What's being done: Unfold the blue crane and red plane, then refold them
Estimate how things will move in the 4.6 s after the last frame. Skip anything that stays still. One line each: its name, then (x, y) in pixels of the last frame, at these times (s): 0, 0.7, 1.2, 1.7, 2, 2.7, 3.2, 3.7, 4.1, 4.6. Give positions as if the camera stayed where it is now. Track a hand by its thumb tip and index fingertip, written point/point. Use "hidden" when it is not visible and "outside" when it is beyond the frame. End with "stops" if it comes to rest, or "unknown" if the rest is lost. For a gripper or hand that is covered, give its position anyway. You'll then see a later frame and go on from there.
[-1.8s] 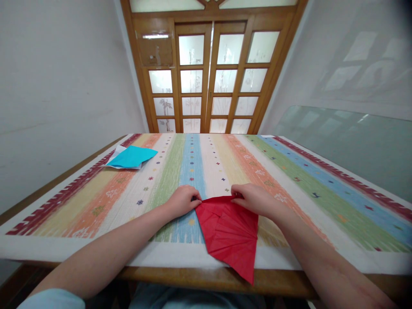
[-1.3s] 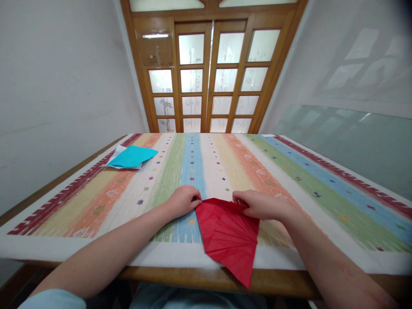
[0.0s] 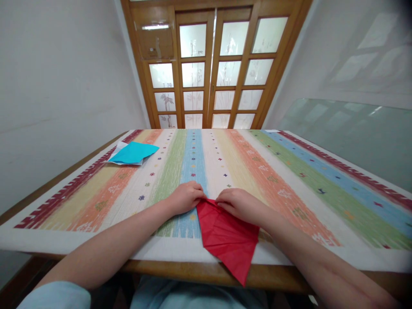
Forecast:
red origami paper: (230, 234) (227, 236) (226, 236) (228, 235) (225, 233) (230, 226) stops
left hand: (201, 199)/(207, 201) (199, 198)/(202, 202) (200, 200)/(203, 204) (200, 200)/(204, 201) (200, 196)/(203, 199) (208, 205)/(210, 204) stops
right hand: (220, 204)/(215, 208) (216, 209)/(208, 211) (216, 212)/(209, 212) (219, 209)/(216, 207) (218, 209)/(214, 208) (224, 198)/(219, 199) (222, 198)/(219, 201) (219, 196)/(213, 198) stops

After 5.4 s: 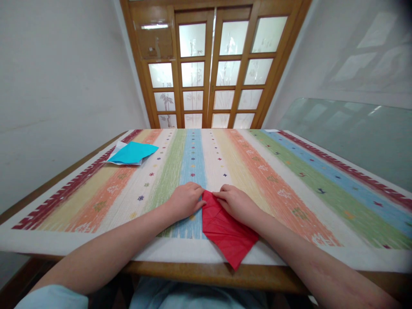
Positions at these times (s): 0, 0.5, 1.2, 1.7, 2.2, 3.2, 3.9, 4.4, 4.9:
red origami paper: (229, 227) (229, 228) (229, 227) (230, 227) (236, 217) (238, 216) (238, 219) stops
left hand: (205, 202)/(203, 197) (207, 201)/(214, 198) (207, 201)/(213, 198) (206, 201)/(213, 197) (210, 206)/(206, 203) (213, 206)/(221, 203) stops
right hand: (220, 198)/(212, 198) (221, 199)/(212, 198) (233, 202)/(226, 204) (250, 209)/(251, 214) (241, 195)/(235, 191) (232, 200)/(229, 204) (232, 202)/(228, 206) (231, 203)/(230, 209) (231, 204)/(231, 210)

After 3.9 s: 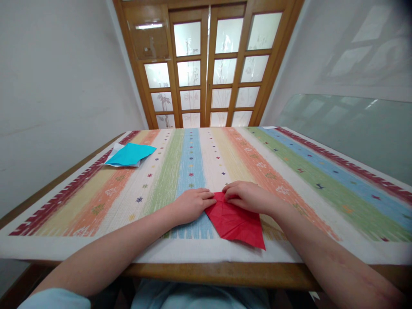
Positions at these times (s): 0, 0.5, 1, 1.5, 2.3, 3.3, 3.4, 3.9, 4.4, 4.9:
right hand: (231, 201)/(227, 205) (230, 201)/(229, 207) (230, 202)/(230, 209) (230, 202)/(228, 209) (227, 198)/(222, 201) (233, 194)/(226, 187) (243, 188)/(235, 184) (261, 197)/(247, 191) (258, 198)/(261, 204) (262, 190)/(249, 187)

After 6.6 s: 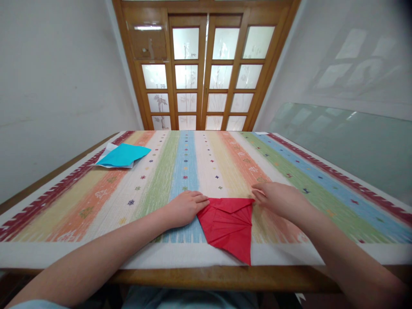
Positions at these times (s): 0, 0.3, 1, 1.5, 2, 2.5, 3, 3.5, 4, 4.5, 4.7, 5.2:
red origami paper: (229, 224) (228, 224) (214, 231) (209, 225) (214, 230) (217, 211) (214, 189) (214, 189) (215, 191) stops
left hand: (203, 209)/(212, 204) (203, 208)/(209, 205) (198, 200)/(197, 204) (198, 199)/(195, 205) (197, 197)/(192, 205) (192, 195)/(187, 204) (191, 195)/(196, 194) (200, 211)/(202, 207) (199, 209)/(198, 211) (198, 205)/(198, 207) (199, 205)/(197, 207) (198, 204)/(201, 204)
right hand: (253, 193)/(255, 198) (223, 198)/(221, 197) (215, 207)/(210, 206) (210, 203)/(210, 208) (211, 199)/(221, 211) (215, 186)/(213, 184) (208, 206)/(197, 200) (212, 203)/(208, 208) (235, 202)/(232, 208) (244, 201)/(241, 203) (254, 202)/(251, 204) (220, 186)/(217, 183)

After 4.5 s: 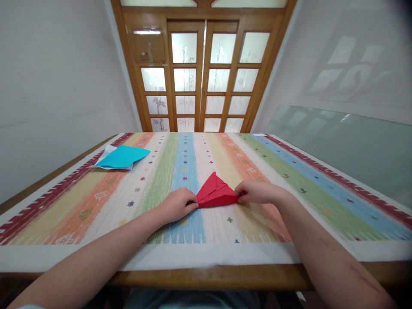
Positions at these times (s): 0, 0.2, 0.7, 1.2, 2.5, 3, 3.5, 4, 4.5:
left hand: (198, 205)/(198, 208) (199, 205)/(197, 208) (198, 204)/(201, 204) (197, 204)/(200, 207) (200, 207)/(201, 209) (191, 212)/(194, 215) (189, 214)/(195, 215) (188, 216)/(194, 215) unknown
right hand: (243, 201)/(240, 204) (253, 202)/(250, 204) (219, 186)/(216, 183) (209, 196)/(211, 197) (207, 196)/(208, 199) stops

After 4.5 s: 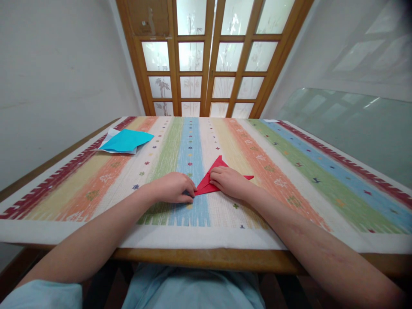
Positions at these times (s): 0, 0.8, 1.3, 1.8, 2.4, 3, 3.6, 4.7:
right hand: (213, 181)/(212, 185) (212, 181)/(212, 184) (212, 180)/(213, 184) (212, 180)/(213, 185) (212, 181)/(212, 183) (234, 178)/(228, 171) (235, 180)/(229, 177) (235, 172)/(230, 173)

